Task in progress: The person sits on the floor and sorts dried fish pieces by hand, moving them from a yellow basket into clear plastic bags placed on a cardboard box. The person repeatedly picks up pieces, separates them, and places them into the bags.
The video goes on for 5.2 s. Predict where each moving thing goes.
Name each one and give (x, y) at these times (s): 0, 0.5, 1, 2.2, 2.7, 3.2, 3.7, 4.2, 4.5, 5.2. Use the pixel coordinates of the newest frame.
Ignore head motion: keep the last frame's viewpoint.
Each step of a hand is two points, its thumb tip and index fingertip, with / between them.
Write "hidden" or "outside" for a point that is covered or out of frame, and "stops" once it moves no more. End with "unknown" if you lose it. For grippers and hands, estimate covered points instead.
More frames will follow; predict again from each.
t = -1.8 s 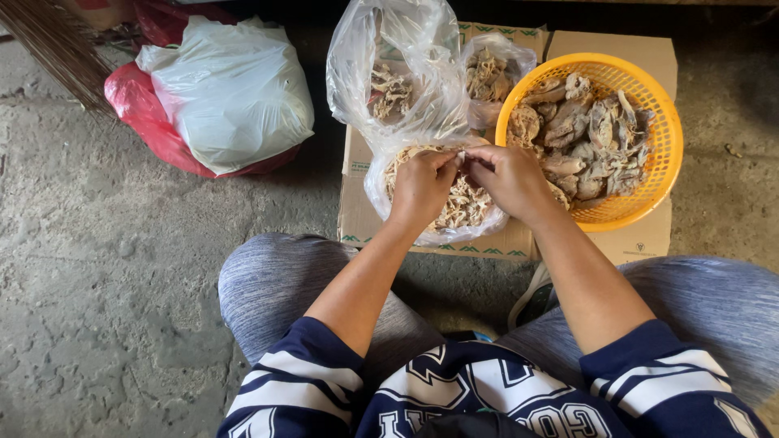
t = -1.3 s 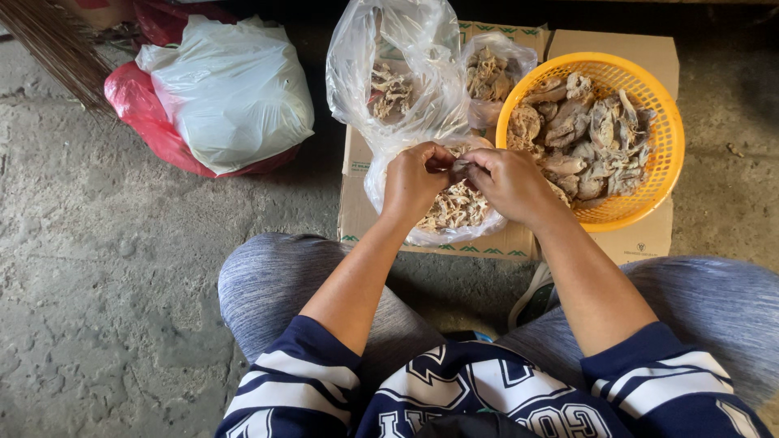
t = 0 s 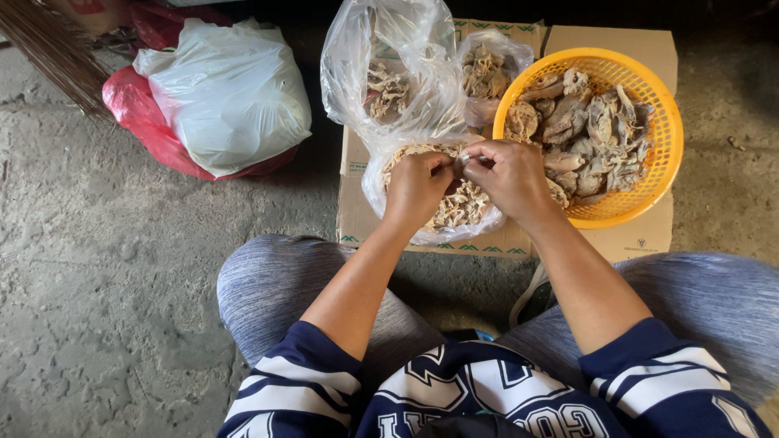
small pale dried fish strip: (461, 158) (453, 160) (456, 158) (473, 173) (480, 167) hidden hidden hidden hidden hidden
left hand: (452, 169)/(456, 171) (446, 170)/(446, 159) (451, 175)/(449, 166) (427, 191)/(435, 174) (425, 178)/(421, 169) (423, 185)/(426, 188) (429, 177)/(427, 179) (441, 168)/(439, 167) (423, 172)/(424, 167) (439, 190)/(439, 196)
right hand: (466, 163)/(465, 151) (468, 170)/(458, 161) (463, 169)/(462, 155) (469, 176)/(470, 173) (467, 180)/(471, 171) (456, 194)/(456, 192) (451, 176)/(441, 161) (448, 167)/(454, 156) (459, 171)/(459, 160) (466, 182)/(470, 176)

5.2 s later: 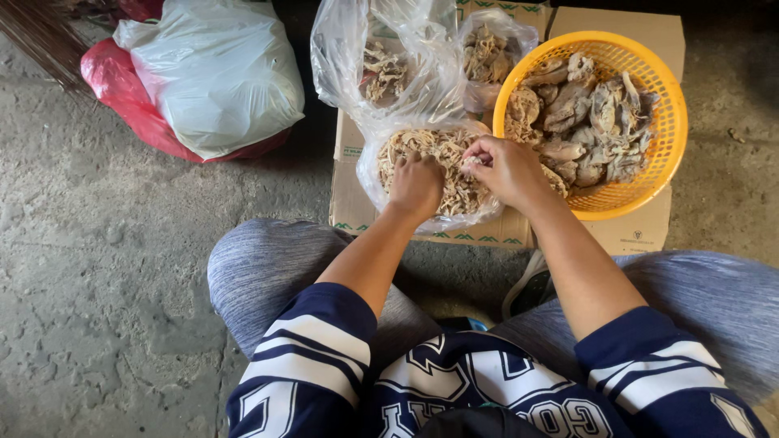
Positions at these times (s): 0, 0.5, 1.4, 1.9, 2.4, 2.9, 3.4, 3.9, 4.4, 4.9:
left hand: (435, 176)/(435, 183) (420, 171)/(424, 178) (426, 177)/(427, 180) (427, 182)/(427, 184) (426, 157)/(419, 152) (448, 169)/(439, 153) (436, 161)/(429, 154) (408, 189)/(409, 144) (391, 160)/(409, 141) (418, 201)/(414, 211)
right hand: (463, 169)/(467, 163) (467, 157)/(471, 151) (461, 154)/(463, 147) (471, 170)/(446, 155) (468, 158)/(461, 147) (449, 158)/(447, 144) (456, 150)/(460, 145) (460, 191)/(444, 154) (509, 136)/(506, 133) (556, 168)/(561, 146)

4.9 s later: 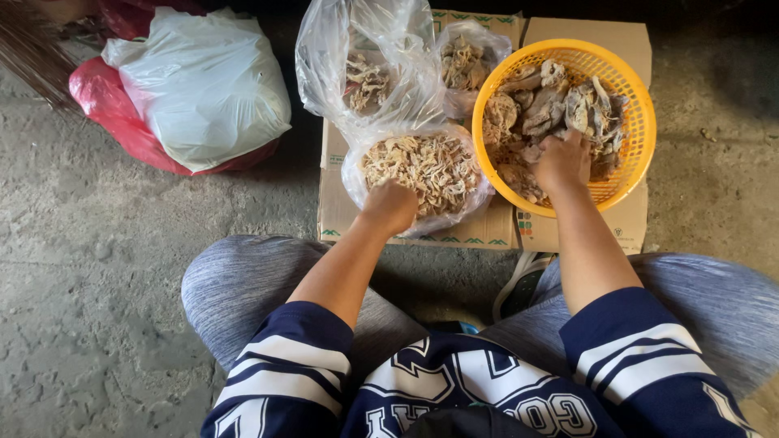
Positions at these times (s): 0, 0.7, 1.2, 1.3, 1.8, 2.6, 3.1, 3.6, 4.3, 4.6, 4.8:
beige dried fish chunk: (539, 153) (437, 137) (435, 138) (435, 135) (442, 139) (427, 125) (418, 136) (407, 132) (417, 137) (426, 139) (416, 138)
left hand: (405, 206)/(401, 215) (427, 153)/(433, 136) (429, 154)/(432, 138) (427, 155)/(429, 138) (434, 153)/(437, 141) (415, 134)/(413, 120) (429, 145)/(423, 127) (418, 141)/(418, 128) (429, 148)/(424, 136) stops
right hand: (540, 170)/(544, 149) (439, 164)/(443, 126) (438, 157)/(442, 118) (438, 156)/(443, 119) (448, 148)/(452, 123) (463, 112)/(459, 107) (452, 138)/(448, 128) (437, 148)/(435, 120) (443, 146)/(434, 133) (453, 142)/(444, 131) (446, 156)/(442, 133)

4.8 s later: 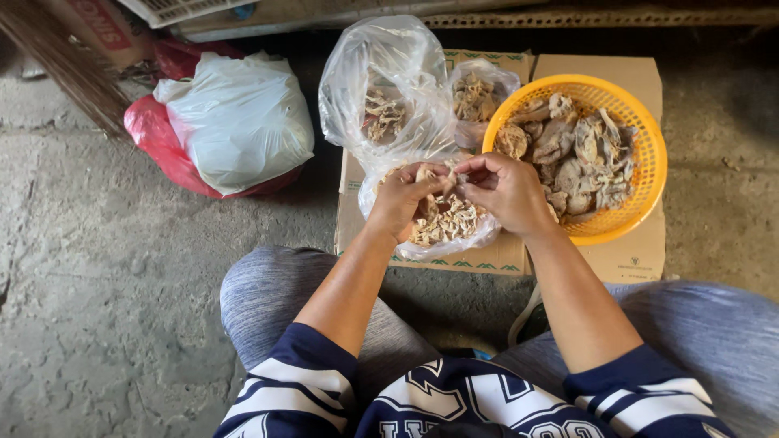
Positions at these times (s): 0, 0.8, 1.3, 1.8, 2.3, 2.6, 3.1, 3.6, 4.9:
left hand: (444, 180)/(447, 172) (455, 193)/(451, 179) (447, 193)/(446, 180) (449, 192)/(445, 186) (443, 190)/(439, 168) (437, 177)/(435, 171) (450, 186)/(448, 178) (443, 190)/(446, 183) (446, 192)/(444, 186)
right hand: (462, 190)/(458, 170) (463, 180)/(462, 176) (456, 200)/(455, 186) (466, 183)/(462, 178) (453, 201)/(453, 188) (463, 185)/(461, 181) (459, 185)/(458, 176) (454, 195)/(454, 179) (459, 192)/(453, 182)

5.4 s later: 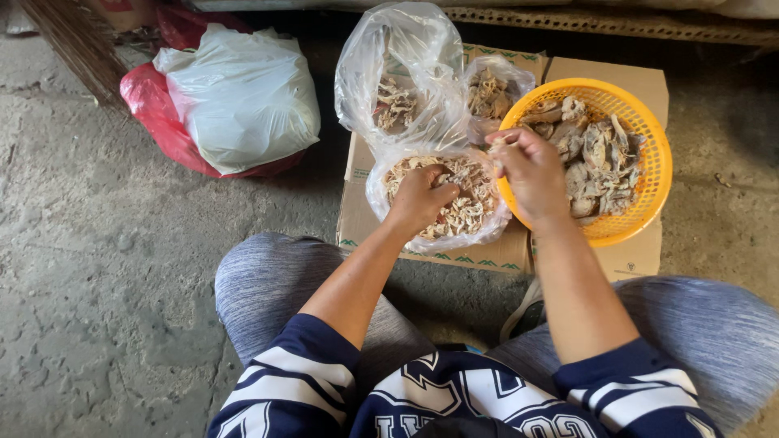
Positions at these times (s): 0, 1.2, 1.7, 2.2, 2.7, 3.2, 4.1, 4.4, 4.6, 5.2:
beige dried fish chunk: (443, 180) (441, 167) (438, 166) (435, 167) (433, 158) (453, 164) (431, 172) (434, 168) (447, 167) (453, 169)
left hand: (454, 189)/(450, 179) (434, 168)/(443, 163) (446, 177)/(444, 170) (442, 176)/(444, 169) (442, 169)/(440, 165) (469, 178)/(465, 167) (435, 168)/(438, 162) (438, 176)/(442, 157) (444, 179)/(444, 162) (440, 163)/(437, 161)
right hand: (490, 150)/(487, 146) (460, 180)/(459, 170) (461, 184)/(460, 173) (460, 186)/(457, 177) (487, 169)/(485, 162) (479, 182)/(474, 170) (612, 155)/(613, 145) (487, 183)/(487, 175) (452, 191)/(455, 181) (476, 170)/(473, 162)

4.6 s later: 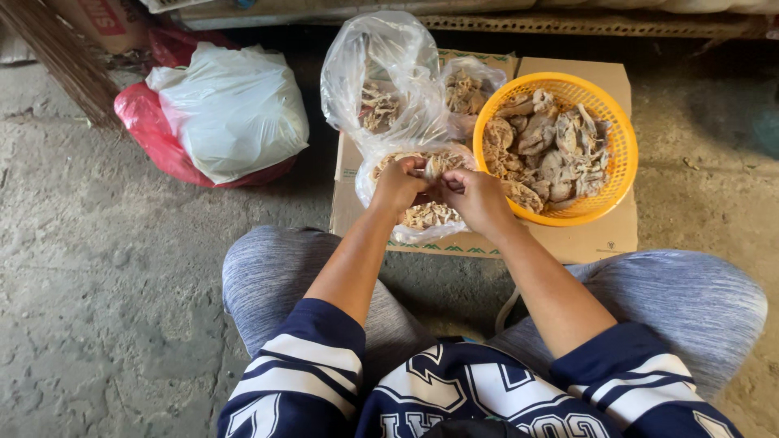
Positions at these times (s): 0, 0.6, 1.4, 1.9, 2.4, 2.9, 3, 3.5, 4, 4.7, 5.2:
beige dried fish chunk: (431, 169) (437, 170) (445, 173) (438, 166) (428, 165) (435, 162) (444, 167) (445, 164) (457, 166) (431, 173) (432, 170)
left hand: (429, 182)/(429, 165) (425, 166)/(421, 164) (450, 183)/(450, 178) (432, 162)/(432, 156) (439, 170)/(440, 159) (439, 168)/(438, 154) (440, 163)/(443, 159) (459, 173)/(453, 165) (475, 174)/(469, 168) (443, 182)/(445, 168) (438, 181)/(436, 172)
right hand: (437, 191)/(439, 181) (458, 170)/(455, 163) (457, 180)/(457, 174) (462, 168)/(459, 163) (456, 168)/(451, 166) (474, 160)/(473, 158) (476, 162)/(475, 160) (470, 156)/(471, 157) (492, 155)/(491, 156) (488, 172)/(487, 157) (449, 183)/(446, 173)

